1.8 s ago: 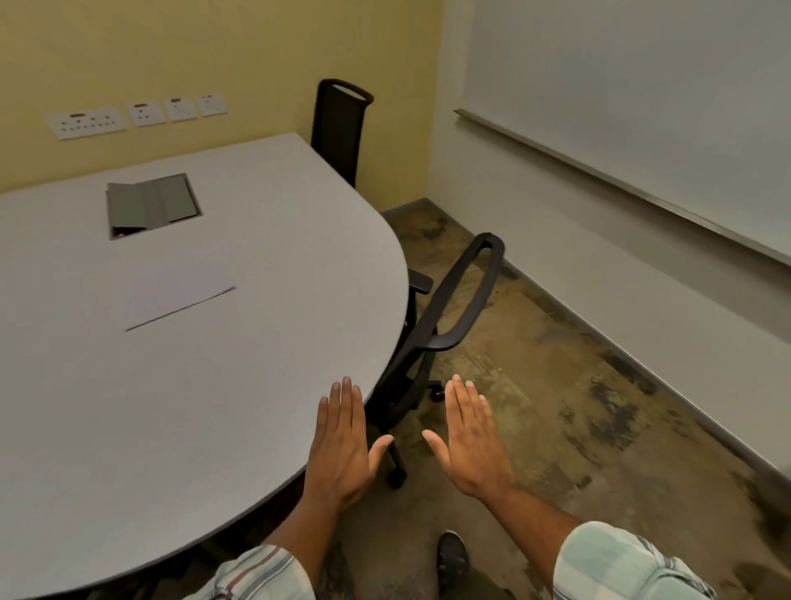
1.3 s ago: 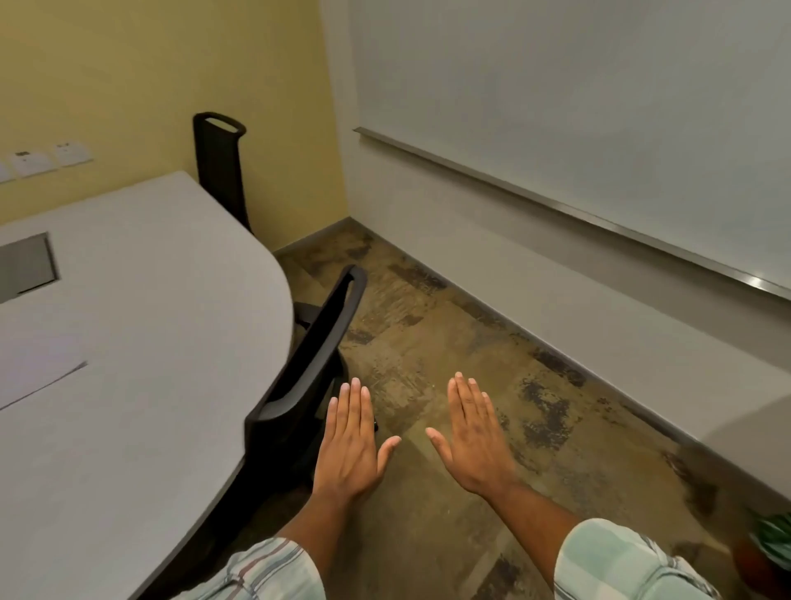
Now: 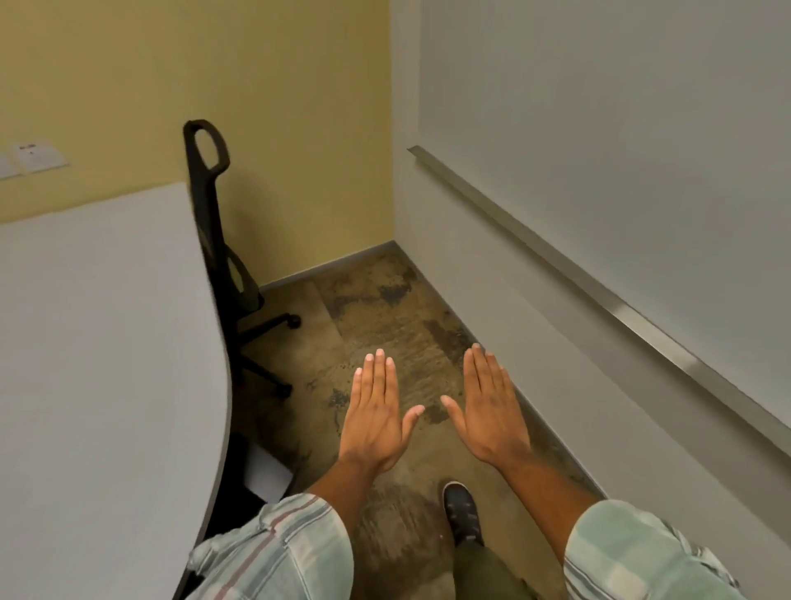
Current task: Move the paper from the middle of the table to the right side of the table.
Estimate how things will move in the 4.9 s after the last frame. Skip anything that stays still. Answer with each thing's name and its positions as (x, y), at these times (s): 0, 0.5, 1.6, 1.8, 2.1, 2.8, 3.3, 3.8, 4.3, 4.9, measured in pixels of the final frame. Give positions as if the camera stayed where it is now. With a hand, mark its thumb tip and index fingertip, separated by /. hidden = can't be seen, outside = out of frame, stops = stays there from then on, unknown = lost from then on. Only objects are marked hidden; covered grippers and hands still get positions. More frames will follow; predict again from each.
left hand: (416, 399)/(383, 359) (346, 315)/(307, 298) (79, 358)/(38, 389) (36, 379)/outside outside outside outside outside outside outside
right hand: (443, 392)/(468, 351) (364, 295)/(371, 264) (91, 313)/(84, 311) (49, 327)/(43, 328) (7, 359)/outside outside outside outside outside outside

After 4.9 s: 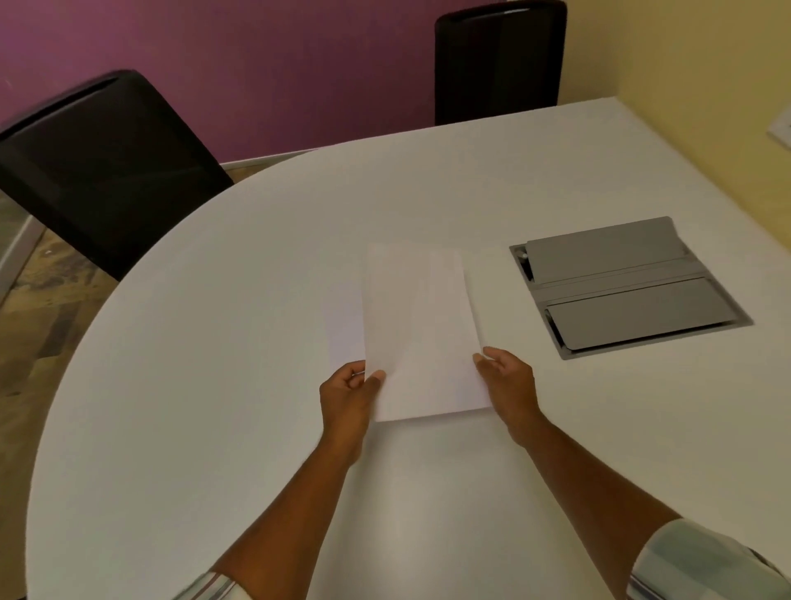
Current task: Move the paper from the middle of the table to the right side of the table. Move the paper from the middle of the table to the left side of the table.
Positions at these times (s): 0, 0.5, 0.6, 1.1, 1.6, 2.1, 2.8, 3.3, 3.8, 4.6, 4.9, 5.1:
white paper sheet: (421, 334) (527, 409) (562, 436) (681, 518) (687, 511) (690, 478) stops
white paper sheet: (346, 324) (346, 324) (346, 324) (346, 324) (346, 324) (346, 324) (346, 324) (346, 324) (346, 324) (346, 324) (379, 333) (375, 331)
left hand: (379, 374)/(376, 367) (495, 448)/(496, 436) (517, 459)/(523, 458) (666, 548)/(659, 551) (698, 557)/(692, 561) (730, 575)/(687, 507) (694, 580)/(650, 500) (517, 514)/(479, 454) (368, 437)/(334, 404) (350, 381)/(321, 370) (349, 370)/(332, 363) (340, 351)/(341, 359)
right hand: (477, 358)/(484, 350) (630, 460)/(627, 455) (672, 490)/(669, 485) outside outside outside outside (586, 526)/(621, 480) (435, 451)/(471, 405) (390, 405)/(418, 366) stops

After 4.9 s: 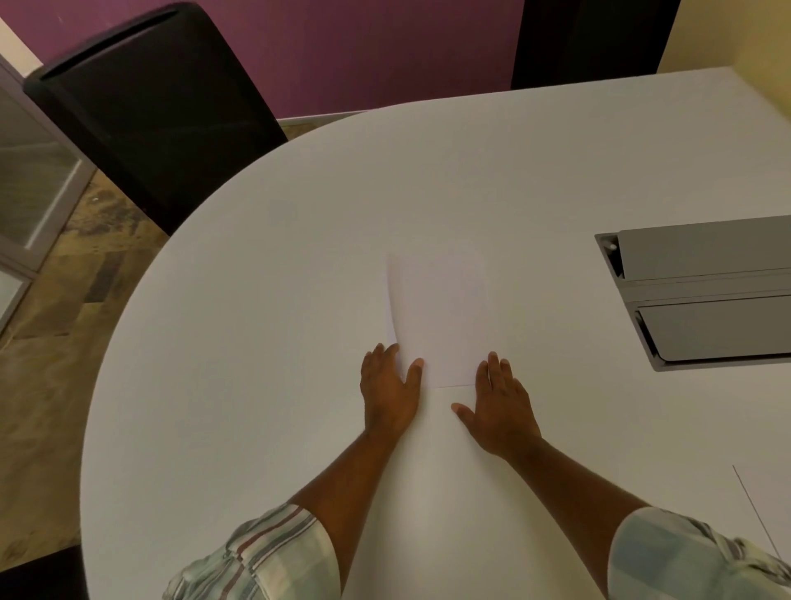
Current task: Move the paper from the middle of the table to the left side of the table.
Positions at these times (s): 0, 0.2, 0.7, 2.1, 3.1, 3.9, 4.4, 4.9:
white paper sheet: (442, 318) (439, 316) (443, 317) (335, 480) (294, 524) stops
left hand: (415, 357)/(394, 346) (406, 335)/(405, 343) (397, 321)/(408, 328) (240, 476)/(252, 469) (250, 573)/(200, 537) outside/(204, 572) outside outside
right hand: (455, 401)/(487, 360) (455, 403)/(487, 360) (458, 395)/(489, 360) (363, 546)/(365, 564) outside/(323, 578) outside/(350, 570) outside outside

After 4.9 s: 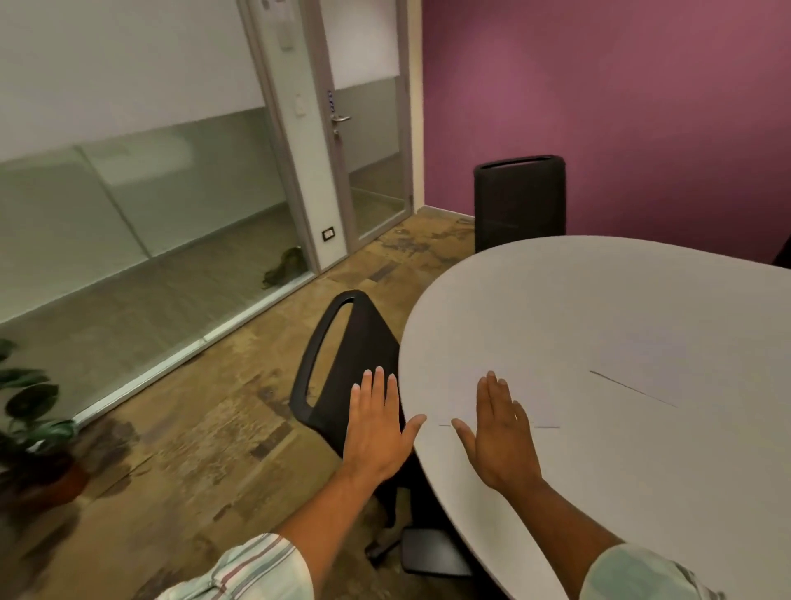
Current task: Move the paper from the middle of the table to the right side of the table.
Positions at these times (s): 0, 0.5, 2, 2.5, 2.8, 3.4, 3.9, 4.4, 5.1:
left hand: (422, 412)/(388, 374) (236, 373)/(209, 348) (268, 238)/(260, 229) (315, 206)/(314, 202) (346, 196)/(345, 192) (411, 171)/(411, 166) (465, 155)/(468, 154) (527, 148)/(533, 145) (625, 148)/(637, 147)
right hand: (459, 414)/(486, 379) (282, 357)/(309, 322) (285, 238)/(305, 228) (329, 210)/(346, 202) (360, 200)/(378, 195) (420, 176)/(436, 173) (473, 163)/(490, 162) (535, 152)/(554, 152) (631, 154)/(651, 157)

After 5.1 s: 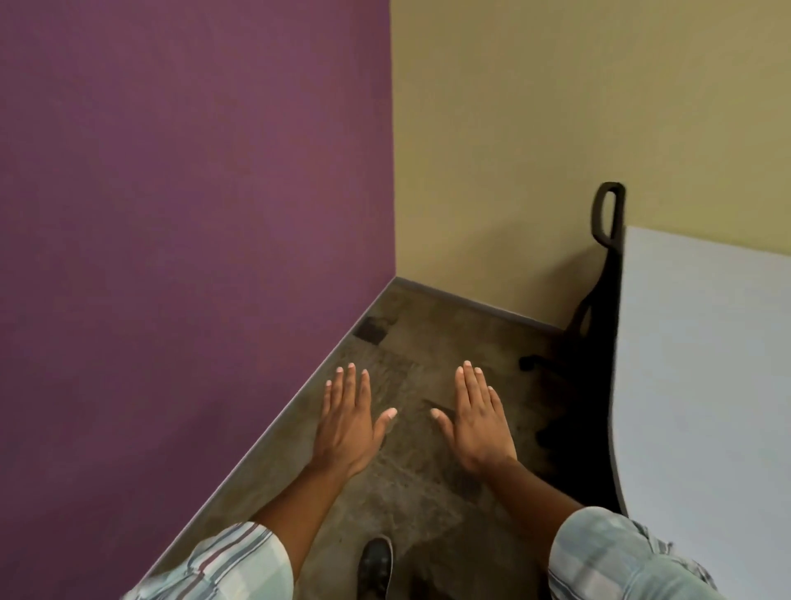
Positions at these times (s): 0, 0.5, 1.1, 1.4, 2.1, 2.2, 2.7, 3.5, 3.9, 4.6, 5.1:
left hand: (395, 401)/(365, 365) (479, 301)/(467, 275) (630, 323)/(626, 299) (728, 356)/(727, 331) outside outside outside outside outside outside outside
right hand: (440, 402)/(466, 367) (517, 315)/(554, 304) (667, 348)/(716, 354) (769, 388)/outside outside outside outside outside outside outside outside

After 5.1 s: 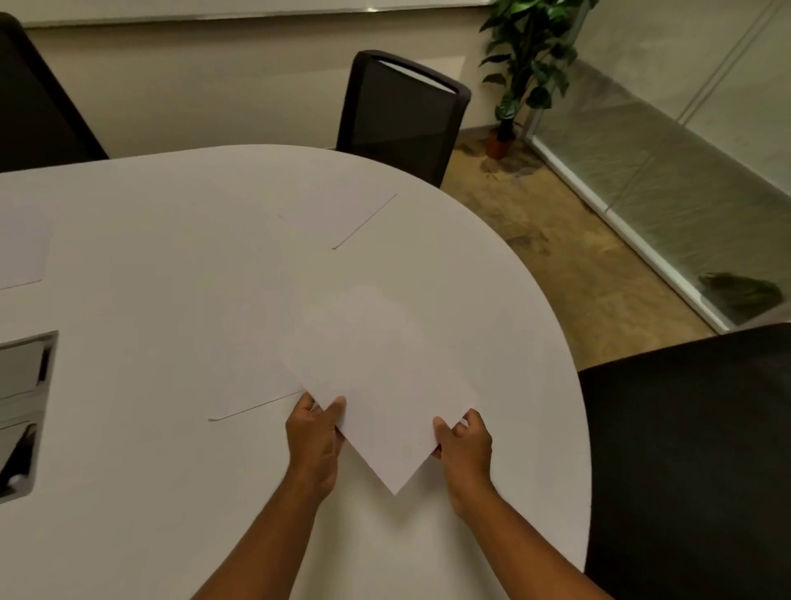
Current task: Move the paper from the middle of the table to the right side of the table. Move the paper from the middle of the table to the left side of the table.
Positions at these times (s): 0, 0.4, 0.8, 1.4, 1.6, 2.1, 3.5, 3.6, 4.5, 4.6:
white paper sheet: (381, 384) (425, 420) (426, 429) (418, 418) stops
white paper sheet: (250, 353) (250, 353) (250, 353) (250, 353) (250, 353) (250, 353) (263, 376) (266, 388) outside outside
left hand: (341, 402)/(335, 387) (363, 429)/(353, 416) (371, 451)/(358, 446) (406, 472)/(374, 429) (402, 468)/(375, 425) (374, 457)/(344, 420) (203, 385)/(216, 385) (210, 410)/(217, 393) outside outside
right hand: (438, 422)/(444, 412) (496, 436)/(514, 423) (495, 440)/(517, 427) (455, 467)/(475, 436) (458, 461)/(476, 429) (440, 460)/(457, 422) (262, 458)/(274, 415) (264, 462)/(277, 416) outside outside

